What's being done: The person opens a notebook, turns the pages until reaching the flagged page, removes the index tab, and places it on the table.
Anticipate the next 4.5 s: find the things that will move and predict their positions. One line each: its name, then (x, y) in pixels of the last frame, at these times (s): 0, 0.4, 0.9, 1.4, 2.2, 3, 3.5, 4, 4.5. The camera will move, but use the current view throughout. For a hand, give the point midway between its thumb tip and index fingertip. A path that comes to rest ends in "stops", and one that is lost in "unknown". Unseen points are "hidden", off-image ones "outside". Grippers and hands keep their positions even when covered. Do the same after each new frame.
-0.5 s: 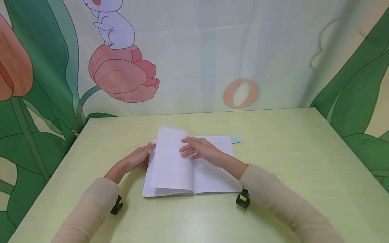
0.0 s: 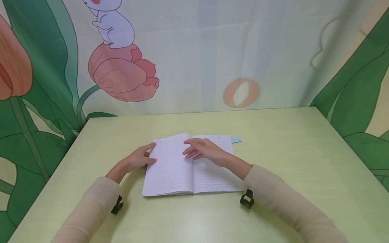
right hand: (187, 141) (203, 139) (216, 140) unknown

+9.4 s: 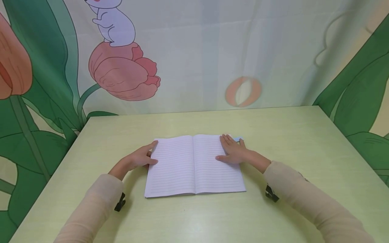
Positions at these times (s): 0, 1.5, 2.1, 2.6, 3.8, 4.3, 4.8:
right hand: (217, 144) (185, 162) (180, 182) (193, 162) (220, 142) (218, 142) (201, 143)

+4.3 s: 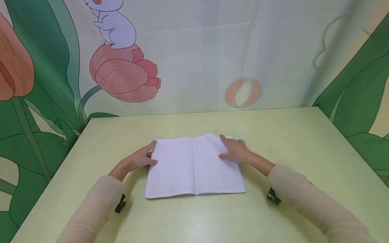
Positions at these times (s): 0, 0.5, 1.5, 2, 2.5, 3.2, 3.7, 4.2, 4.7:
right hand: (218, 143) (201, 144) (179, 178) (185, 171) (205, 155) (222, 146) (222, 146) (209, 148) (189, 171)

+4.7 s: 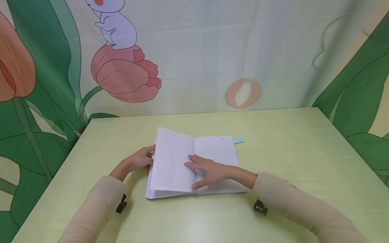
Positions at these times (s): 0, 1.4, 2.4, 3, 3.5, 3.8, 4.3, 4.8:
right hand: (190, 171) (209, 155) (220, 145) (210, 144) (198, 142) (187, 149) (182, 162) (192, 155)

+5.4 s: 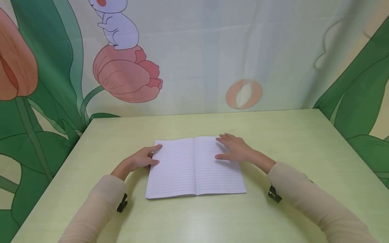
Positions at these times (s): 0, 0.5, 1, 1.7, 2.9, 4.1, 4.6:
right hand: (215, 145) (224, 146) (224, 147) (208, 154) (190, 176) (223, 148) (224, 148)

